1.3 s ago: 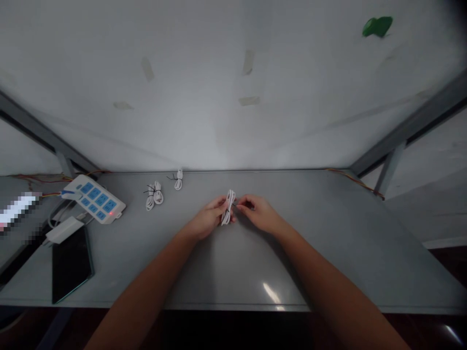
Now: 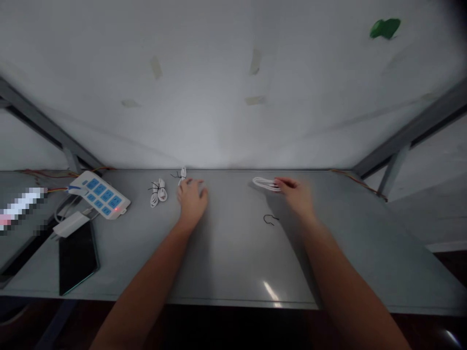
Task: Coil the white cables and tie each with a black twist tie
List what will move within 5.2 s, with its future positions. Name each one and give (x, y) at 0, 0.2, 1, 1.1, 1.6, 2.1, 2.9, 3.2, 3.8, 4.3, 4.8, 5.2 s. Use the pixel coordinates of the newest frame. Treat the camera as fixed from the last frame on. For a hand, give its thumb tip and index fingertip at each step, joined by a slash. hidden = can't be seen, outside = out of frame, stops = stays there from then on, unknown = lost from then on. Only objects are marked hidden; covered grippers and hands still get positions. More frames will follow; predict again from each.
coiled white cable: (267, 184) (290, 185) stops
coiled white cable: (182, 176) (183, 178) (237, 201) (239, 204) (241, 202) (240, 200) (236, 202) (236, 203) (242, 199) (237, 204) (225, 201) (207, 195)
black twist tie: (179, 177) (179, 177) (242, 193) (241, 201) (243, 202) (243, 203) (240, 203) (239, 202) (244, 197) (244, 195) (239, 201) (272, 208)
left hand: (205, 189)/(203, 182) (192, 187)/(188, 181) (234, 211)/(244, 209) (235, 213)/(247, 209) (240, 207)/(241, 201) (245, 209)/(246, 209) (240, 204)/(238, 201) (238, 202)/(238, 194) (236, 204)/(232, 182) (238, 202)/(239, 202) (228, 193)/(226, 197) (210, 188)/(208, 189)
right hand: (276, 181)/(275, 182) (298, 182)/(299, 181) (246, 193)/(244, 200) (243, 200)/(243, 205) (243, 200)/(245, 203) (244, 195)/(247, 199) (242, 197)/(245, 201) (242, 197)/(245, 203) (243, 196)/(246, 200) (242, 199)/(244, 203) (242, 202)/(242, 205) (268, 201)/(273, 203)

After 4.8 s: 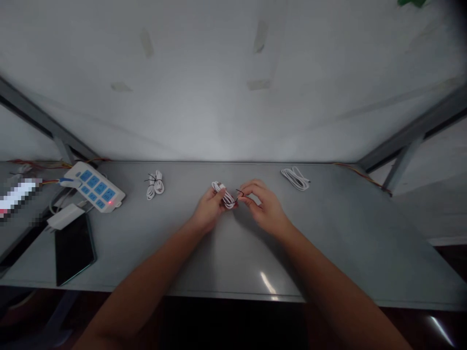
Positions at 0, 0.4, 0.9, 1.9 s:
coiled white cable: (223, 194) (205, 188) (235, 198) (277, 178)
black twist tie: (238, 194) (272, 203) (275, 228) (275, 228)
tied white cable bundle: (159, 183) (159, 183) (159, 183) (183, 177)
left hand: (227, 187)/(225, 190) (208, 181)/(207, 182) (237, 204)/(238, 197) (185, 183)/(183, 172)
right hand: (242, 195)/(242, 199) (268, 194)/(273, 197) (247, 198)/(244, 188) (278, 181)/(278, 179)

